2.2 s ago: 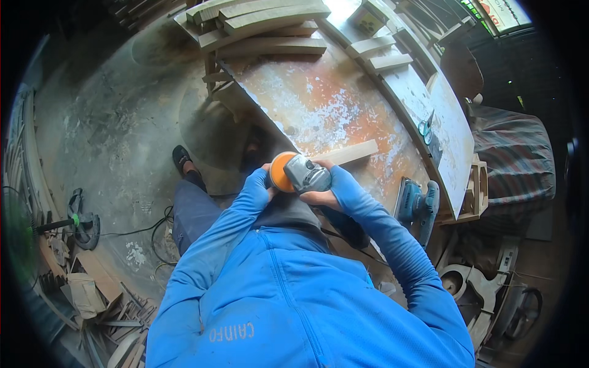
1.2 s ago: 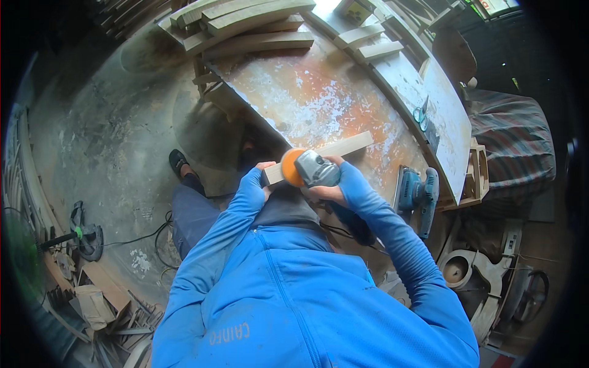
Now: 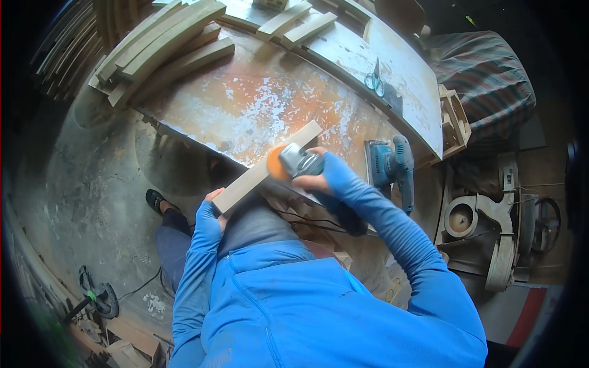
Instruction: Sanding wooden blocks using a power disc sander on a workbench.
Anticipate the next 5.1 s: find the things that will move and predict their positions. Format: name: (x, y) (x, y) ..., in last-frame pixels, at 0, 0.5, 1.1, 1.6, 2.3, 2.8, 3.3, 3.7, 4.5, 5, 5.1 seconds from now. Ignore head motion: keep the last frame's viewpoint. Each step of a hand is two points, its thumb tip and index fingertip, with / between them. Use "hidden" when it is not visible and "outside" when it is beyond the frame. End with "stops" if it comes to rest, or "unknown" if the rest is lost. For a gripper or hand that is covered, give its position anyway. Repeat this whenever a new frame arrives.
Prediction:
teal disc sander with orange pad: (318, 182) (320, 186) (338, 178) (331, 200) (331, 191) (307, 188) (274, 198) (296, 190) (283, 191) (298, 186) (313, 181)
long pale wooden block: (267, 167) (265, 167) (242, 148) (256, 126) (267, 156) stops
left hand: (231, 210)/(224, 191) (229, 208)/(220, 191) (220, 200)/(207, 188) (232, 125)/(249, 105) (250, 181)/(236, 159) (239, 199)/(225, 181) (241, 200)/(228, 181) (238, 199)/(227, 181) stops
right hand: (297, 185)/(308, 155) (300, 187)/(308, 159) (358, 151)/(337, 151) (361, 182)/(336, 176) (358, 169)/(333, 166) (296, 193)/(305, 156) (257, 213)/(262, 168) (277, 200)/(285, 160) (266, 204)/(271, 163) (278, 198)/(284, 160) (295, 185)/(303, 153)

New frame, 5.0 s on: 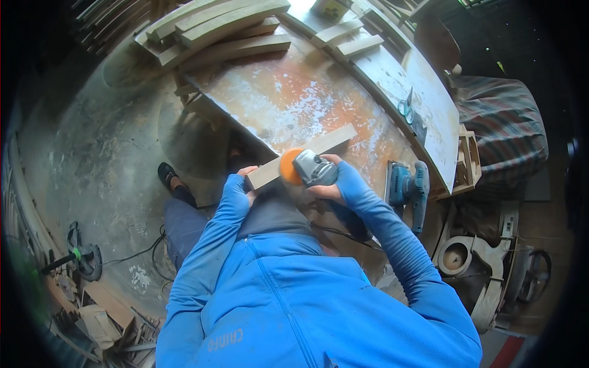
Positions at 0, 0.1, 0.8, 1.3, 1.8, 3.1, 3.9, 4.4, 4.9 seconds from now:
teal disc sander with orange pad: (329, 187) (343, 185) (362, 174) (319, 186) (310, 188) (307, 189) (299, 189) (305, 184) (339, 173)
right hand: (311, 192)/(321, 160) (328, 185)/(338, 158) (347, 164)/(350, 153) (305, 193)/(312, 159) (293, 199)/(299, 161) (290, 198)/(297, 158) (282, 200)/(286, 161) (288, 192)/(295, 157) (323, 170)/(331, 147)

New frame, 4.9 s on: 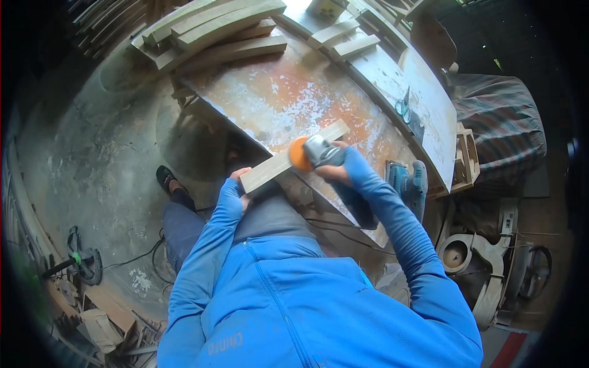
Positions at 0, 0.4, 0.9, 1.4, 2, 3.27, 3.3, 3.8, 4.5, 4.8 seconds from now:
teal disc sander with orange pad: (335, 174) (314, 191) (369, 164) (349, 174) (334, 174) (342, 164) (344, 163) (356, 165) (361, 174) (347, 196)
left hand: (255, 191)/(250, 170) (255, 191)/(249, 170) (249, 196)/(245, 174) (247, 197)/(241, 175) (255, 192)/(249, 169) (246, 196)/(243, 174) (245, 196)/(242, 174) (245, 195)/(242, 175) (247, 190)/(241, 177) (238, 173)/(246, 177)
right hand: (319, 172)/(327, 148) (295, 197)/(301, 162) (357, 146)/(361, 142) (333, 167)/(341, 151) (319, 170)/(321, 150) (325, 161)/(331, 142) (329, 157)/(334, 140) (343, 153)/(346, 143) (382, 150)/(365, 145) (377, 181)/(353, 175)

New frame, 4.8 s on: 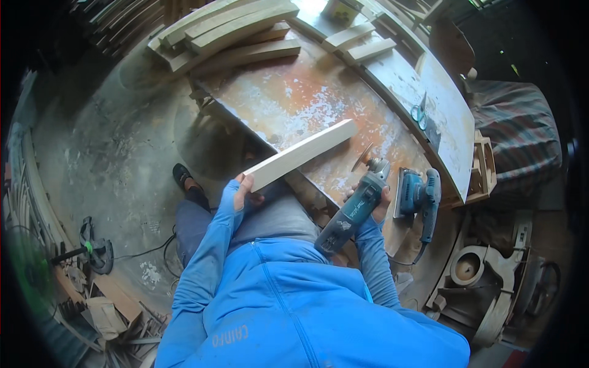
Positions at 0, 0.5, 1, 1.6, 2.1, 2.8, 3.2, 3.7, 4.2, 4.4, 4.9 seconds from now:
teal disc sander with orange pad: (357, 202) (360, 216) (360, 215) (358, 212) (359, 212) (358, 211) (358, 210) (352, 188) (315, 193) (339, 177) (326, 184)
long pale wooden block: (299, 154) (309, 169) (309, 169) (310, 165) (299, 161) (281, 137) (285, 141) (304, 153) (304, 155) stops
left hand: (248, 174)/(257, 178) (264, 204)/(254, 170) (263, 202)/(257, 177) (269, 198)/(259, 180) (259, 183)/(255, 180) (236, 174)/(246, 176) (239, 177)/(249, 180) (271, 192)/(262, 170) stops
right hand: (388, 189)/(364, 181) (398, 203)/(372, 192) (395, 202)/(369, 192) (393, 198)/(370, 188) (393, 198)/(370, 188) (390, 195)/(366, 188) (391, 196)/(366, 188) (347, 180)/(354, 162) (297, 205)/(306, 166) (321, 176)/(332, 155) (309, 190)/(320, 160)

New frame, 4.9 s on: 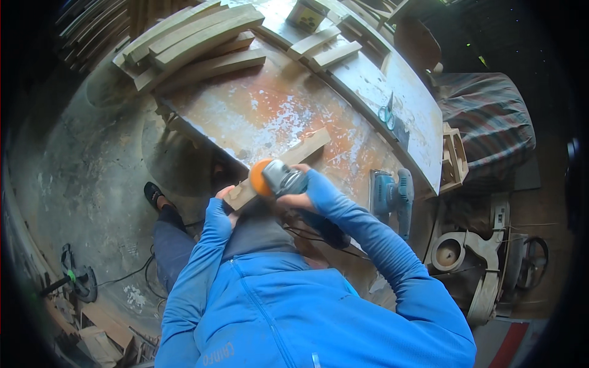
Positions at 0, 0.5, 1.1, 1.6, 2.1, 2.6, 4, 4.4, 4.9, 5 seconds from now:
teal disc sander with orange pad: (300, 196) (341, 168) (297, 195) (289, 200) (280, 199) (313, 188) (339, 175) (298, 202) (331, 175) (314, 185)
right hand: (284, 203)/(292, 171) (330, 156)/(333, 147) (279, 204)/(287, 169) (272, 212)/(280, 174) (263, 209)/(271, 173) (296, 186)/(304, 165) (326, 160)/(328, 153) (281, 208)/(287, 174) (318, 168)/(323, 153) (299, 185)/(303, 159)

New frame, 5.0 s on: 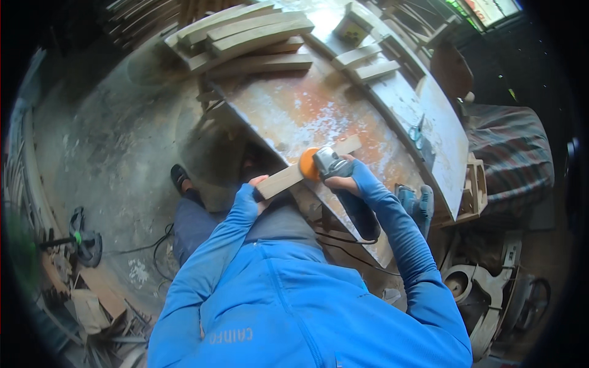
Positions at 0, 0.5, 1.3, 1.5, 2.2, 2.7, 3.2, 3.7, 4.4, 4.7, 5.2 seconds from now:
teal disc sander with orange pad: (342, 185) (307, 199) (317, 194) (331, 189) (340, 189) (375, 169) (343, 179) (355, 179) (317, 201) (361, 174) (349, 203)
left hand: (272, 197)/(266, 177) (273, 199)/(266, 181) (272, 199)/(266, 180) (264, 200)/(262, 182) (263, 201)/(260, 181) (262, 201)/(259, 181) (263, 203)/(260, 182) (266, 202)/(262, 179) (271, 202)/(264, 182) (260, 200)/(257, 180) (258, 190)/(261, 186)
right hand: (328, 182)/(334, 160) (291, 209)/(296, 174) (299, 201)/(307, 170) (315, 192)/(325, 166) (324, 186)/(332, 164) (372, 147)/(372, 148) (326, 173)/(336, 155) (346, 168)/(349, 160) (299, 207)/(306, 175) (346, 163)/(350, 156) (375, 192)/(353, 184)

